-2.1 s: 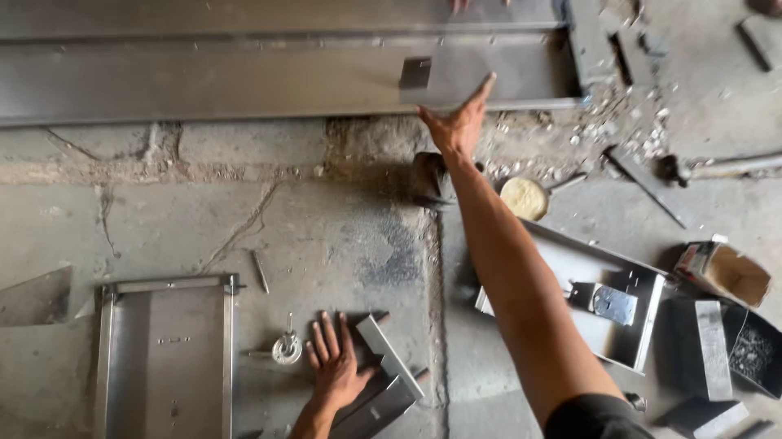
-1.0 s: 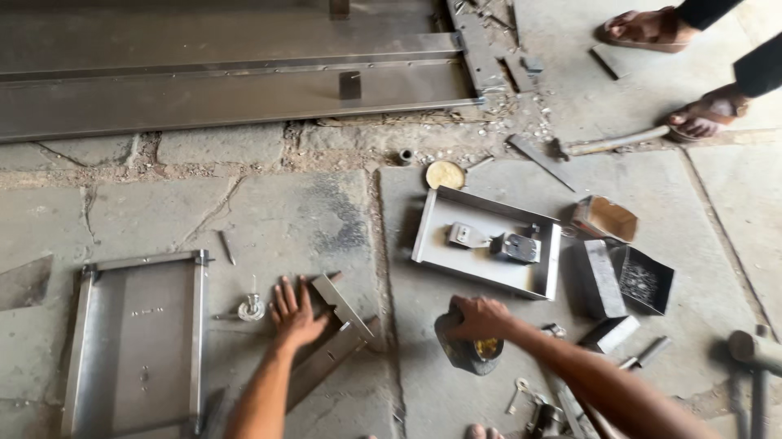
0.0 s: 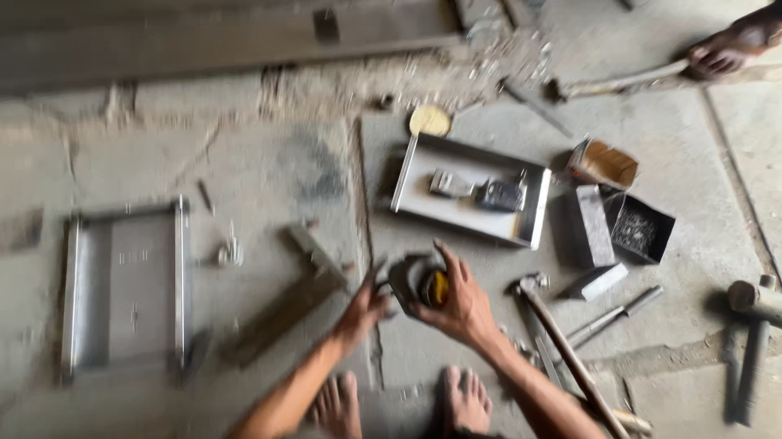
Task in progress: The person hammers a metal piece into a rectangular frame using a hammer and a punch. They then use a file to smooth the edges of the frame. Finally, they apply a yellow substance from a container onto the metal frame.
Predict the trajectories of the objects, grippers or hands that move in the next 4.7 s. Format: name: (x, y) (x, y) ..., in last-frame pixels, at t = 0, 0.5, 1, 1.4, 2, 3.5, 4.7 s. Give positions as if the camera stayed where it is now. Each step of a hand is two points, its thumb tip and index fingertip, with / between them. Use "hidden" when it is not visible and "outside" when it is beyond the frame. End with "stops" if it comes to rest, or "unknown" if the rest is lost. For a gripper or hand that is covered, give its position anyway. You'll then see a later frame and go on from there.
grimy grey container of yellow grease: (420, 285) (367, 230) (362, 245) (382, 259) (368, 247) (364, 243) (352, 230)
left hand: (384, 297)/(380, 266) (303, 225)/(353, 208) (306, 258)/(349, 193) (368, 283)/(371, 209) (340, 255)/(350, 200) (316, 229)/(347, 206) (306, 220)/(324, 206)
right hand: (413, 310)/(440, 241) (440, 316)/(444, 259) (402, 329)/(392, 270) (405, 286)/(413, 278) (403, 319)/(390, 270) (394, 312)/(401, 247) (444, 256)/(420, 229)

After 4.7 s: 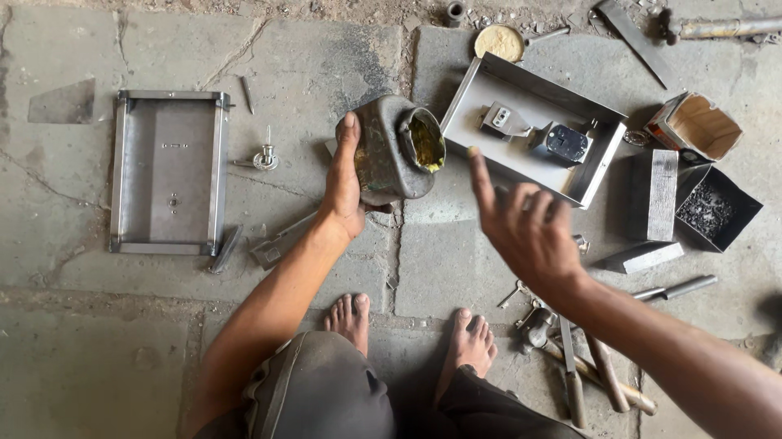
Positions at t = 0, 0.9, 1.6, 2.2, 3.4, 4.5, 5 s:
grimy grey container of yellow grease: (395, 149) (402, 155) (398, 146) (421, 143) (428, 146) (455, 67) (451, 62)
left hand: (347, 126)/(367, 117) (342, 148)/(378, 123) (343, 119)/(391, 102) (366, 117)/(416, 107) (359, 122)/(405, 108) (391, 32)/(443, 18) (388, 26)/(451, 16)
right hand: (494, 195)/(475, 159) (529, 190)/(464, 175) (482, 226)/(479, 158) (464, 222)/(485, 146) (623, 231)/(571, 149) outside (550, 158)/(575, 98)

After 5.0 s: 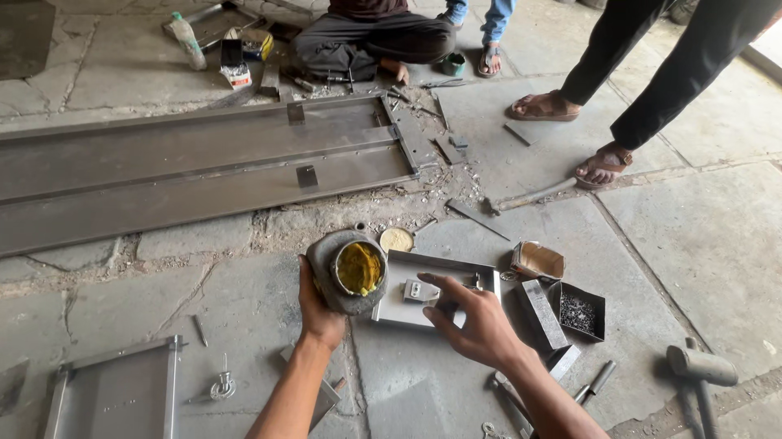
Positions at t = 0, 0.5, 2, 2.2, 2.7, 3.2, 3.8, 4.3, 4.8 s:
grimy grey container of yellow grease: (347, 271) (368, 269) (363, 265) (361, 263) (348, 256) (366, 264) (365, 265) (419, 266) (456, 294)
left hand: (299, 262)/(339, 245) (315, 261)/(352, 240) (311, 266)/(338, 242) (312, 265)/(337, 243) (299, 265)/(321, 242) (315, 264)/(345, 241) (316, 263)/(344, 240) (379, 259)/(399, 248) (307, 344)/(303, 315)
right hand: (429, 312)/(426, 274) (414, 332)/(405, 279) (402, 334)/(400, 270) (397, 338)/(399, 267) (411, 318)/(399, 274) (413, 320)/(408, 275) (414, 302)/(434, 238) (425, 292)/(481, 221) (463, 311)/(490, 251)

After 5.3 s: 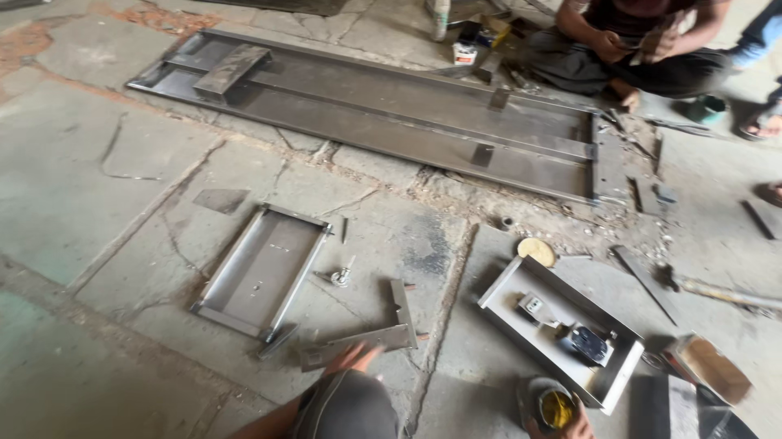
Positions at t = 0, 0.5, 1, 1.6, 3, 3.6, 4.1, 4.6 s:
L-shaped metal bracket with two pins: (381, 338) (392, 340) (418, 327) (465, 246) (474, 311) (477, 303) (487, 288) (490, 299)
left hand: (390, 381)/(386, 335) (414, 364)/(419, 325) (450, 348)/(447, 300) (515, 268)/(487, 209) (520, 316)/(525, 247) (525, 308)/(508, 241) (518, 280)/(502, 260) (517, 283)/(505, 283)
right hand: (533, 406)/(582, 382) outside/(642, 422) outside/(763, 437) (617, 314)/(624, 276) (572, 331)/(563, 281) (583, 326)/(548, 277) (584, 323)/(559, 280) (580, 325)/(548, 283)

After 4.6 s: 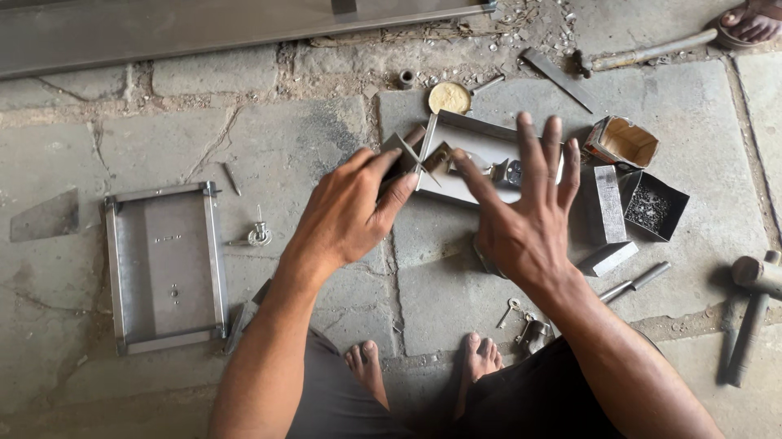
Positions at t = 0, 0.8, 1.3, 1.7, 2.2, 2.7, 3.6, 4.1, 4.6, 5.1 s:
L-shaped metal bracket with two pins: (397, 165) (366, 172) (377, 171) (401, 188) (406, 190) (410, 196) (402, 206) (391, 223) (394, 230) (406, 241)
left hand: (411, 180)/(400, 172) (385, 183)/(361, 165) (395, 184)/(370, 162) (416, 202)/(399, 197) (425, 208)/(406, 198) (424, 197)/(412, 192) (408, 182)/(387, 210) (401, 180)/(393, 213) (398, 194)/(414, 202) (410, 195)/(429, 233)
right hand: (499, 189)/(452, 157) (528, 284)/(521, 260) (518, 276)/(509, 251) (484, 254)/(493, 205) (462, 225)/(454, 184) (473, 213)/(453, 179) (478, 201)/(469, 166) (473, 255)/(452, 195) (457, 232)/(435, 177) (473, 193)/(422, 174)

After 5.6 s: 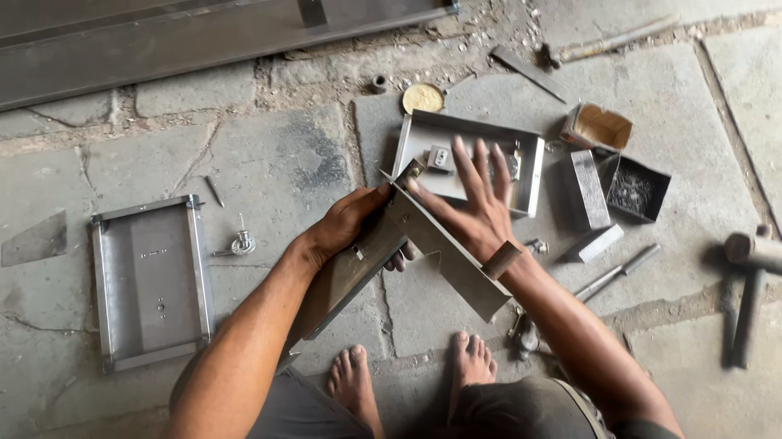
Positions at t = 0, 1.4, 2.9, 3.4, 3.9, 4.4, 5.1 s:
L-shaped metal bracket with two pins: (389, 229) (394, 231) (343, 173) (353, 178) (355, 198) (351, 195) (345, 200)
left hand: (384, 186)/(414, 226) (398, 193)/(413, 215) (362, 177)/(346, 163) (365, 178)/(362, 165) (368, 188)/(361, 191) (364, 181)/(360, 187) (351, 171)/(358, 186)
right hand: (424, 213)/(415, 192) (473, 191)/(413, 184) (508, 263)/(491, 239) (505, 256)/(504, 225) (466, 229)/(443, 201) (464, 212)/(435, 190) (468, 236)/(463, 218)

